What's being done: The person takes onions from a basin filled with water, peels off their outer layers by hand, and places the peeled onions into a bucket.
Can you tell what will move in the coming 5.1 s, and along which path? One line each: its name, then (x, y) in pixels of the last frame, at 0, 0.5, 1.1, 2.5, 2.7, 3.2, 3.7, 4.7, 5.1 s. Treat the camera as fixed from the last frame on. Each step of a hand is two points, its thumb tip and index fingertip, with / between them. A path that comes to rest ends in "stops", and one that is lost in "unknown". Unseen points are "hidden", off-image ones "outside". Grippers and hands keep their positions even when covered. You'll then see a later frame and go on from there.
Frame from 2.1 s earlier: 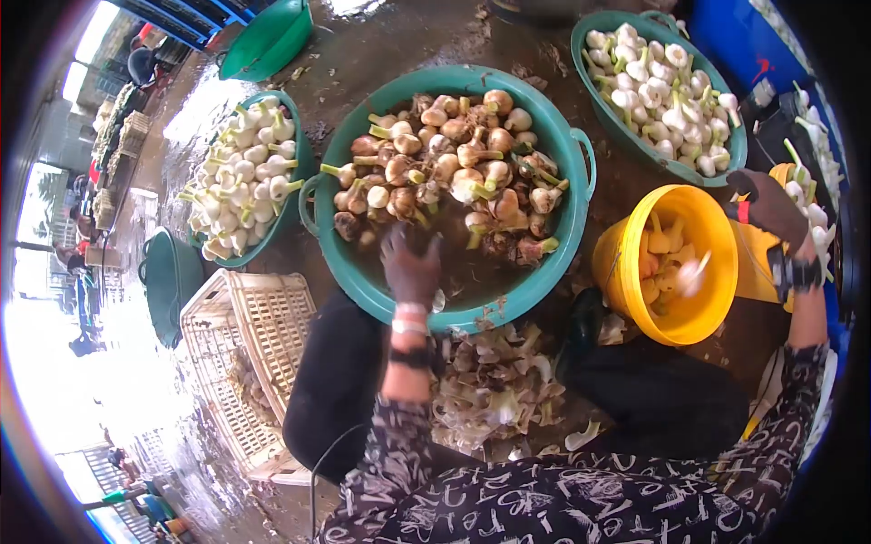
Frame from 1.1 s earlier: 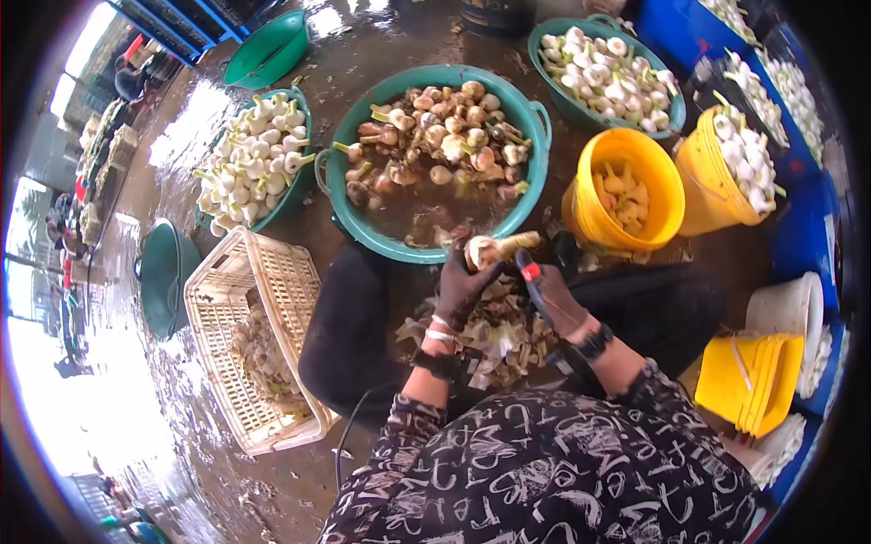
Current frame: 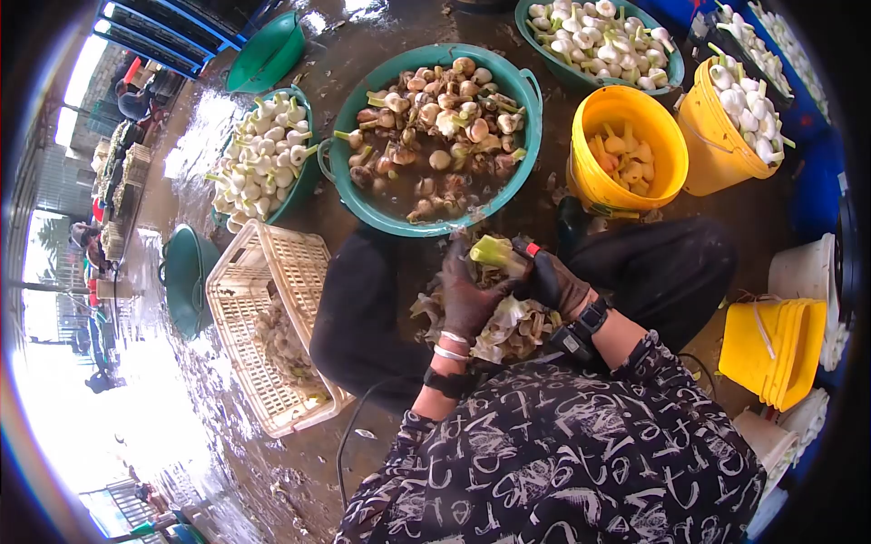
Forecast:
onion with thick green stalk: (495, 254) (501, 276) (528, 247) hidden hidden hidden hidden hidden hidden
large onion with stalk: (423, 208) (423, 208) (423, 208) (492, 230) (487, 254) (489, 271) (490, 268) (482, 270) (517, 247)
left hand: (514, 280)/(477, 241) (477, 280)/(480, 271) (432, 309)/(452, 303) (511, 258)/(494, 215) (503, 269)/(478, 233) (505, 287)/(488, 262) (500, 288)/(492, 266) (469, 265)/(476, 260) (466, 291)/(466, 273)
right hand: (516, 249)/(503, 249) (505, 288)/(489, 258) (540, 225)/(524, 229) (513, 219)/(490, 222) (504, 228)/(510, 255) (511, 242)/(503, 257) (513, 248)/(500, 257) (497, 284)/(483, 258) (534, 232)/(524, 235)

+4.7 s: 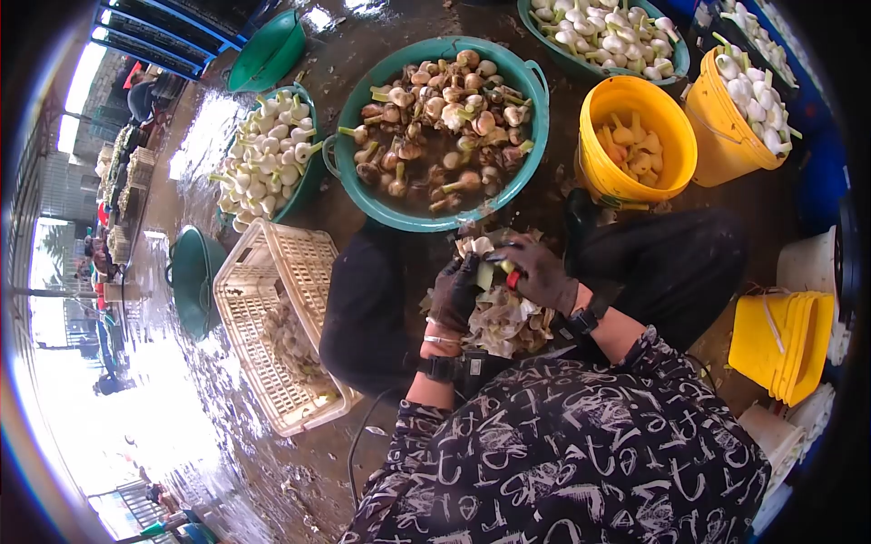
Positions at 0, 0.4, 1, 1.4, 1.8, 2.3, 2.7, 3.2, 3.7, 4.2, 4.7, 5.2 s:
large onion with stalk: (493, 265) (527, 240) (533, 234) (515, 250) (546, 152) hidden hidden hidden hidden hidden hidden hidden
onion with green stalk: (468, 181) (468, 181) (468, 181) (468, 181) (468, 181) (492, 174) (495, 246) (491, 251) (517, 257) (486, 253) (474, 241) (474, 251)
left hand: (479, 260)/(485, 255) (477, 286)/(476, 268) (474, 295)/(476, 289) (494, 257)/(499, 261) (472, 225)/(454, 214) (490, 199)/(478, 192) (515, 268)/(496, 237) (514, 272)/(494, 246) (511, 279)/(508, 262) (467, 257)/(477, 255) (475, 267)/(465, 245) (474, 284)/(469, 255)
right hand: (508, 278)/(493, 253) (544, 225)/(534, 229) (544, 232)/(526, 226) (531, 235)/(513, 239) (579, 168)/(555, 174) (529, 197)/(514, 207) (508, 238)/(506, 243) (520, 241)/(512, 253) (520, 252)/(510, 266) (504, 272)/(496, 236) (503, 264)/(495, 232) (502, 274)/(486, 247)

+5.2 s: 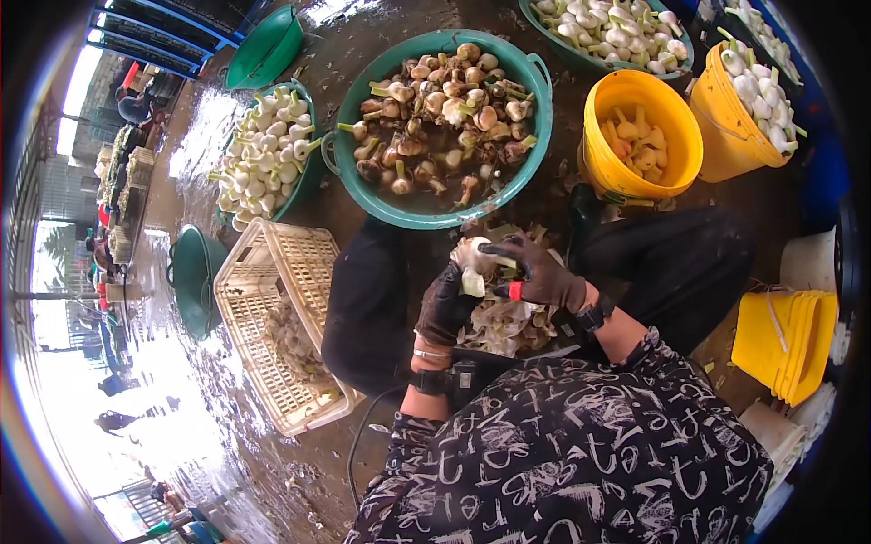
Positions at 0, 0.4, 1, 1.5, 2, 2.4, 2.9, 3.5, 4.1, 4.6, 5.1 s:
onion with green stalk: (478, 254) (515, 242) (512, 254) (507, 257) (521, 238) (512, 263) hidden hidden hidden hidden hidden
small onion with stalk: (470, 185) (470, 185) (470, 185) (470, 185) (470, 185) (470, 185) (501, 187) (508, 258) (505, 257) (493, 261) (538, 242)
left hand: (478, 284)/(472, 255) (462, 292)/(469, 290) (514, 273)/(511, 263) (503, 267)/(496, 254) (475, 298)/(460, 302) (463, 212)/(445, 210) (508, 201)/(495, 192) (519, 272)/(504, 238) (508, 261)/(497, 241) (480, 254)/(486, 245) (458, 305)/(464, 293)
right hand: (506, 275)/(490, 247) (534, 223)/(532, 239) (517, 249)/(531, 245) (515, 240)/(531, 242) (540, 213)/(541, 237) (520, 247)/(526, 258) (546, 188)/(536, 195) (514, 241)/(515, 244) (524, 239)/(510, 252) (513, 269)/(499, 246) (546, 221)/(537, 230)

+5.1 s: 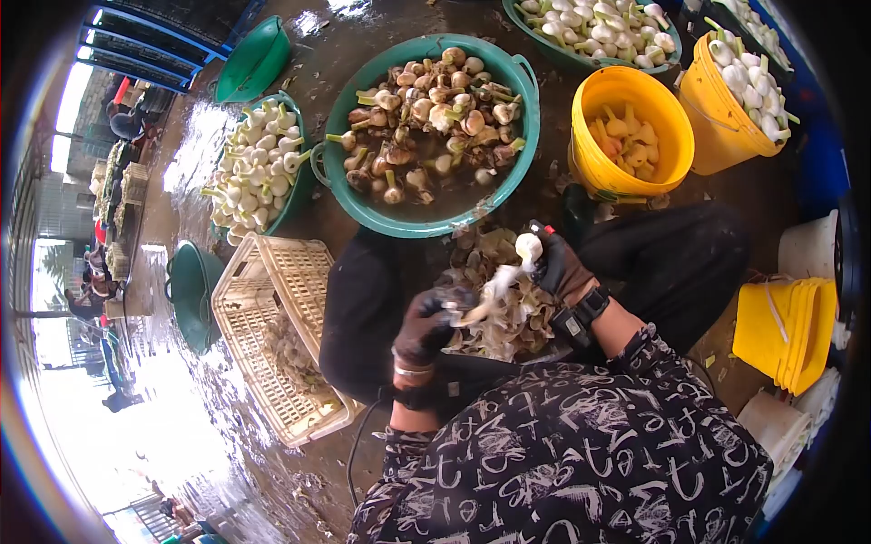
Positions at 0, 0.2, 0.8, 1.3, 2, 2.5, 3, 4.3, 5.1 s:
small pale onion: (483, 175) (483, 175) (490, 175) (500, 235) (511, 275) (510, 241) (501, 239) hidden hidden
pale onion with green stalk: (442, 163) (442, 163) (442, 163) (442, 163) (442, 163) (442, 163) (442, 163) (458, 174) (490, 241)
left hand: (449, 315)/(455, 303) (460, 292)/(463, 282) (502, 180)/(490, 167) (513, 248)/(505, 227) (502, 278)/(501, 265) (506, 294)/(510, 280) (493, 250)/(486, 242) (471, 173)/(465, 171) (509, 252)/(475, 212)
right hand: (537, 225)/(528, 235) (541, 220)/(528, 233) (543, 189)/(530, 201) (517, 227)/(512, 235) (514, 270)/(510, 274) (518, 251)/(511, 243) (521, 232)/(504, 245) (534, 186)/(521, 204) (519, 230)/(498, 238)

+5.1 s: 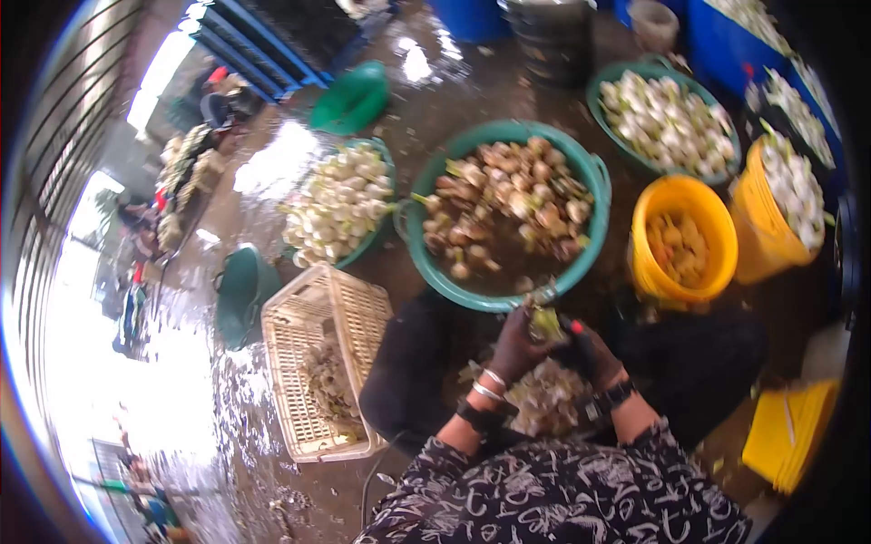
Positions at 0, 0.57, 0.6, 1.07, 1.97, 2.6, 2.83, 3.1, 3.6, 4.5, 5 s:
pale onion with green stalk: (544, 325) (526, 348) (524, 349) (584, 315) hidden hidden hidden hidden hidden hidden hidden
round onion with stalk: hidden hidden hidden hidden (529, 287) (547, 345) (539, 336) (548, 343) (549, 335) (579, 314) (575, 324)
left hand: (559, 337)/(538, 298) (515, 332)/(525, 332) (514, 332)/(523, 333) (537, 396)/(535, 385) (526, 289)/(523, 284) (556, 364)/(543, 331) (554, 357)/(545, 330) (556, 361)/(548, 341) (553, 351)/(544, 329) (521, 379)/(524, 366) (542, 354)/(543, 356)
right hand: (571, 319)/(551, 324) (542, 358)/(542, 323) (542, 359)/(543, 322) (586, 326)/(583, 313) (580, 298)/(567, 298) (555, 339)/(555, 336) (561, 346)/(557, 342) (557, 342)/(560, 346) (567, 326)/(554, 341) (586, 322)/(585, 309) (586, 308)/(572, 316)

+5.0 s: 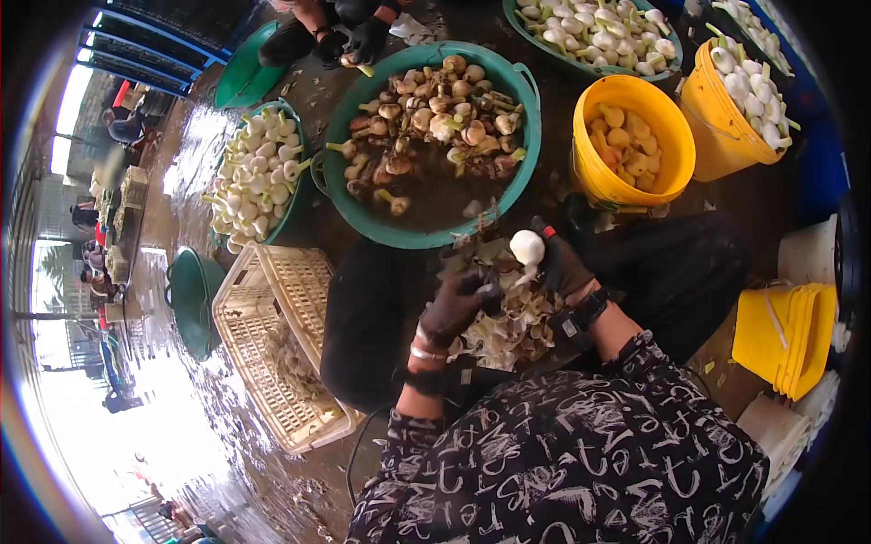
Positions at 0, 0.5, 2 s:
round onion with stalk: (527, 246) (569, 193) hidden
brownish onion with stalk: (399, 205) (399, 205) (513, 269)
left hand: (495, 288)/(497, 291) (413, 213)/(392, 216) (508, 283)/(501, 265)
right hand: (535, 226)/(522, 238) (578, 202)/(551, 192) (517, 265)/(507, 271)

